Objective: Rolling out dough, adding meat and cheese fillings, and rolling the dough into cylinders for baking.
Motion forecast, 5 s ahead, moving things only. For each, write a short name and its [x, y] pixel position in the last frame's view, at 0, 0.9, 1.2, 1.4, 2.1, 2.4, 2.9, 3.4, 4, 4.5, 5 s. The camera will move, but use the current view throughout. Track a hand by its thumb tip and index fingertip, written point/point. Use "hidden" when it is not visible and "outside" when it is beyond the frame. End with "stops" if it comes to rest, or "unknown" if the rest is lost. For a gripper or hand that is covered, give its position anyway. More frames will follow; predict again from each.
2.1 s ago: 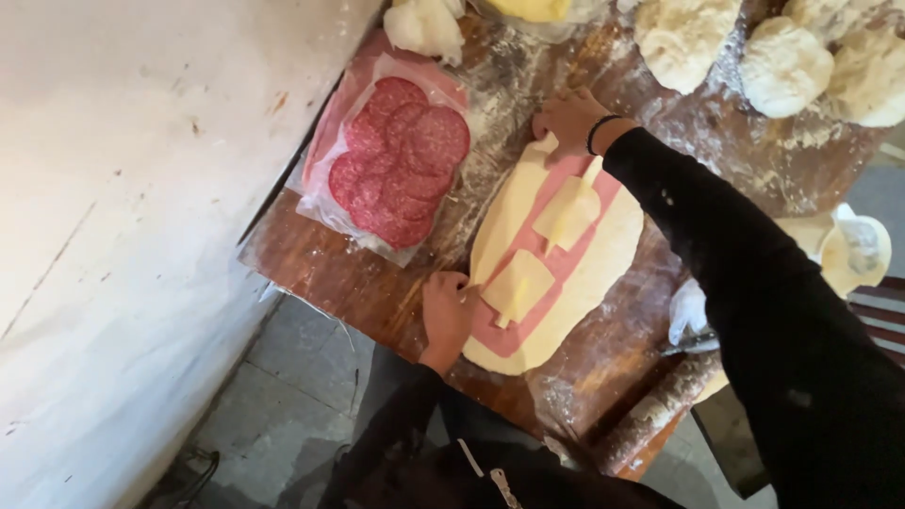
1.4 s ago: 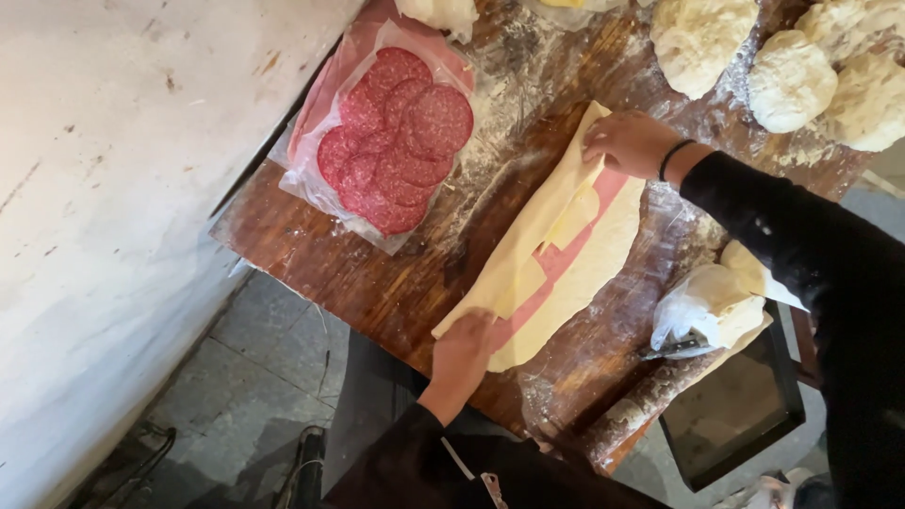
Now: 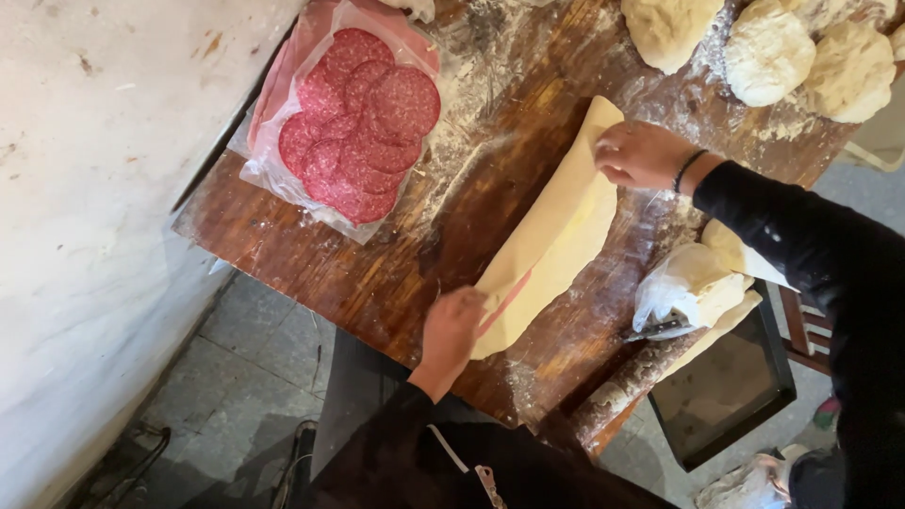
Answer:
dough sheet filled with ham and cheese: [552, 240] [568, 261] [574, 265] [572, 263] [581, 263] [565, 262] [550, 250] [545, 259] [570, 316] outside outside
left hand: [480, 313]/[483, 300] [506, 364]/[517, 337] [521, 363]/[518, 330] [512, 341]/[504, 311] [465, 311]/[457, 296] [470, 319]/[459, 295] [497, 337]/[490, 344] [611, 192]/[587, 153] [664, 182]/[657, 194] [699, 474]/[688, 458] [710, 484]/[701, 476]
right hand: [605, 174]/[600, 163] [638, 205]/[607, 193] [613, 221]/[605, 194] [578, 256]/[572, 217] [509, 346]/[511, 304] [498, 349]/[519, 319] [510, 327]/[484, 317] [505, 331]/[498, 312] [565, 427]/[544, 389] outside outside

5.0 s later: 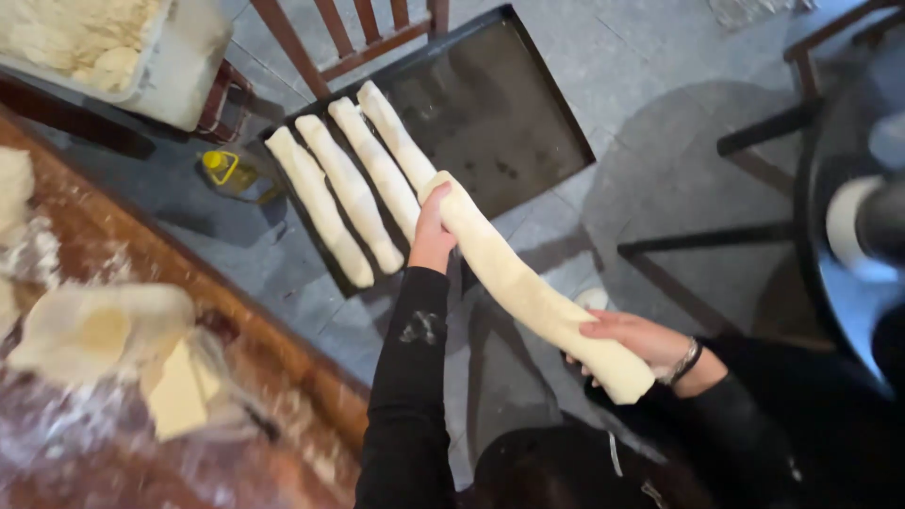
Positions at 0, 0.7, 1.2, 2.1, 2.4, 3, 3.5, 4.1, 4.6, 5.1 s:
dough sheet filled with ham and cheese: [523, 290] [466, 142] [462, 138] [481, 145] [484, 155] [464, 157] [335, 228] stops
left hand: [444, 183]/[451, 178] [438, 107]/[438, 103] [442, 100]/[409, 98] [493, 179]/[478, 183] [468, 161]/[469, 176] [433, 142]/[452, 152] [438, 158]/[429, 157] [525, 333]/[519, 326] outside outside
right hand: [584, 330]/[564, 331] [511, 222]/[502, 220] [513, 234]/[509, 223] [522, 183]/[520, 173] [497, 165]/[495, 161] [458, 133]/[458, 140] [486, 141]/[486, 138] [549, 301]/[539, 265] [536, 390]/[525, 369] [88, 473]/[94, 481]

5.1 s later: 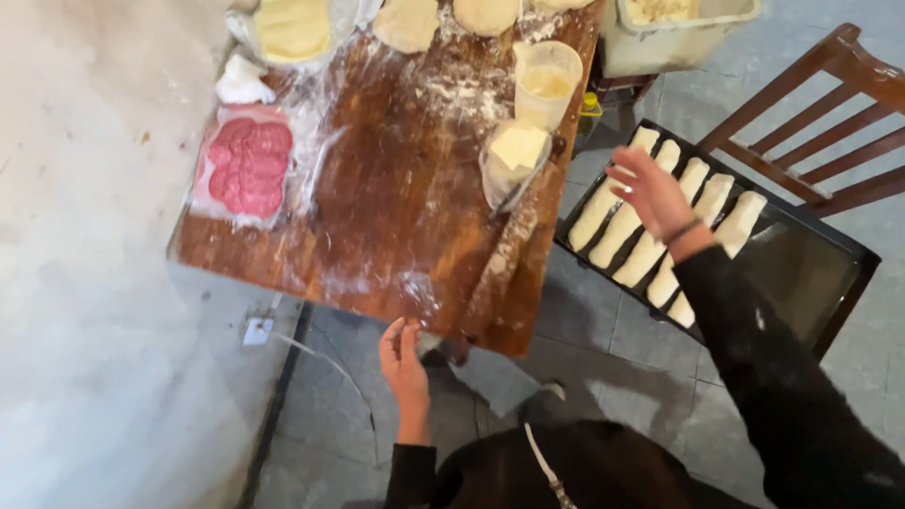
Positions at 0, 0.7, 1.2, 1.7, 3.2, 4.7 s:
plastic measuring jug: [544, 82] [580, 107] [563, 108] [448, 143] [304, 160] [613, 54]
left hand: [407, 331]/[402, 320] [332, 271]/[336, 267] [350, 224]/[353, 226] [431, 173]/[401, 123] [327, 193]/[285, 150] [465, 158]/[432, 101]
right hand: [642, 151]/[619, 152] [550, 90]/[566, 101] [547, 145]/[547, 138] [462, 196]/[439, 170] [451, 54]/[451, 94] [585, 91]/[593, 91]

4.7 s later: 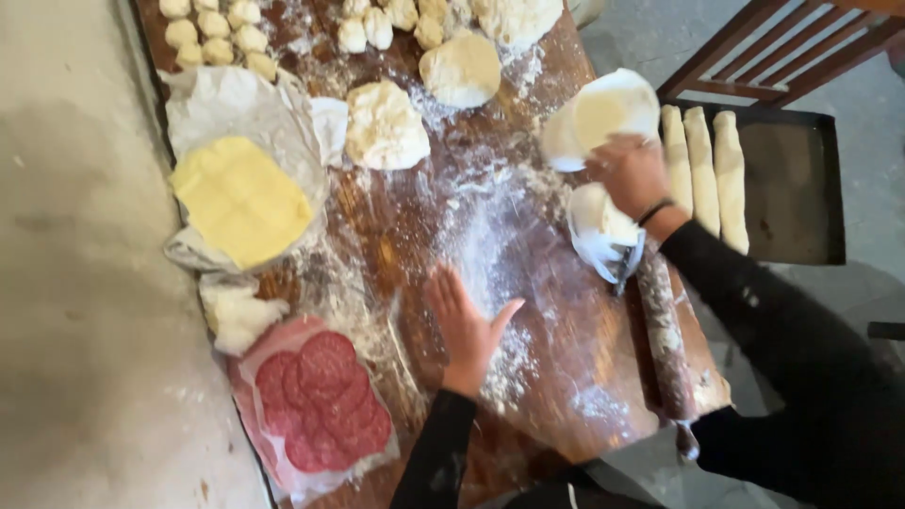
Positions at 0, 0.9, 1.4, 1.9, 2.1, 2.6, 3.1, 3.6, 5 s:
plastic measuring jug: [601, 122] [626, 122] stops
plain piece of dough: [460, 71] [479, 75] [474, 268] [493, 327] [491, 324] [498, 334] [502, 353] [471, 193] [487, 319]
wooden rolling pin: [663, 332] [663, 332] [663, 332] [663, 332] [663, 332] [663, 332] [663, 332] [663, 332] [741, 381]
butter block in plastic wrap: [605, 226] [605, 226] [605, 226] [605, 226] [605, 226] [605, 226] [605, 226] [605, 226] [630, 204]
left hand: [518, 303]/[445, 267] [452, 292]/[416, 274] [458, 310]/[448, 302] [491, 322]/[465, 294] [513, 329]/[471, 291] [492, 349]/[445, 315] [479, 341]/[464, 325] [462, 229]/[465, 223] [631, 197]/[587, 205]
right hand: [587, 167]/[593, 162] [479, 46]/[486, 62] [478, 259]/[489, 234] [500, 333]/[488, 303] [484, 337]/[470, 299] [478, 366]/[466, 331] [503, 343]/[504, 316] [507, 215]/[500, 210] [737, 472]/[778, 452]

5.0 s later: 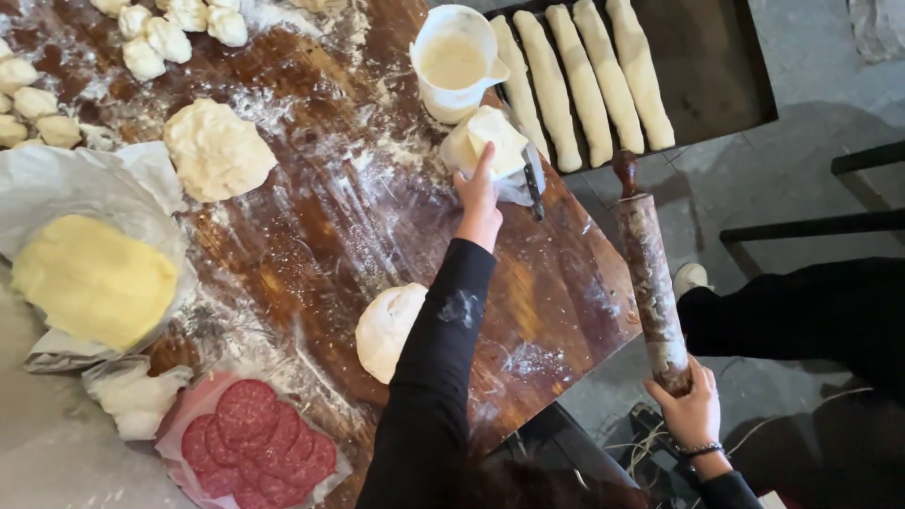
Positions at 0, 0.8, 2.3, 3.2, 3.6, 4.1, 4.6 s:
wooden rolling pin: [653, 290] [448, 354] [374, 295] [400, 303] [438, 368] [448, 396] [603, 278]
left hand: [489, 146]/[463, 160] [391, 419]/[344, 404] [322, 340]/[255, 298] [304, 329]/[264, 312] [372, 428]/[310, 405] [391, 452]/[348, 438] [378, 304]/[350, 275]
right hand: [647, 382]/[682, 354] [517, 324]/[502, 288] [438, 299]/[443, 252] [426, 239]/[429, 217] [505, 357]/[506, 315] [506, 381]/[495, 336] [619, 378]/[646, 357]

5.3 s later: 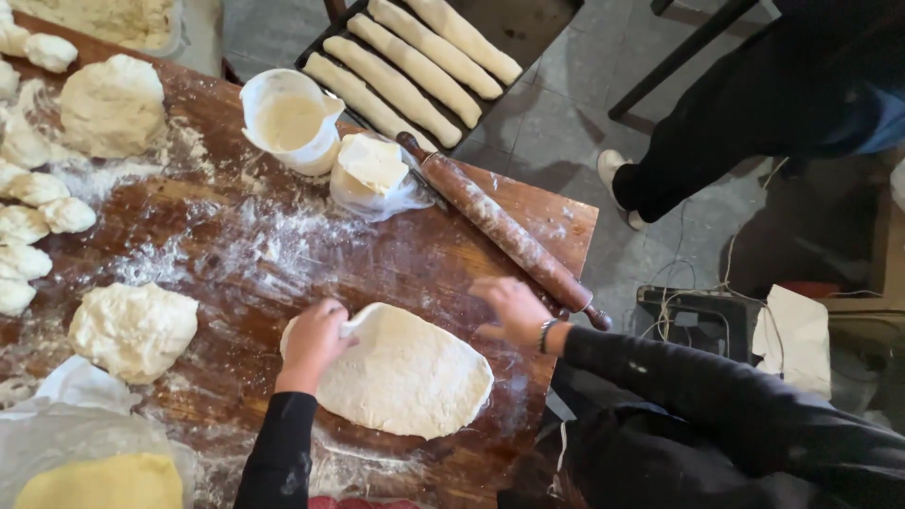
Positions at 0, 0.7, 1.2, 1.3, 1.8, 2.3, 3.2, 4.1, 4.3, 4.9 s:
plain piece of dough: [393, 370] [358, 366] [382, 311] [412, 322] [417, 355] stops
wooden rolling pin: [503, 230] [503, 230] [503, 230] [503, 230] [488, 216] [537, 371] [474, 370] [376, 328] [358, 284] [352, 269]
left hand: [362, 339]/[343, 317] [229, 404]/[231, 383] [324, 385]/[322, 373] [345, 399]/[344, 390] [348, 464]/[333, 435] [508, 489]/[455, 481] [422, 467]/[374, 488] [277, 400]/[198, 378] [245, 336]/[157, 315] [238, 321]/[156, 291]
right hand: [482, 332]/[472, 287] [415, 368]/[408, 356] [435, 342]/[415, 344] [464, 364]/[447, 363] [519, 299]/[535, 255] [576, 333]/[538, 325] [504, 327]/[474, 300] [393, 261]/[389, 218] [355, 188]/[384, 144] [345, 188]/[372, 144]

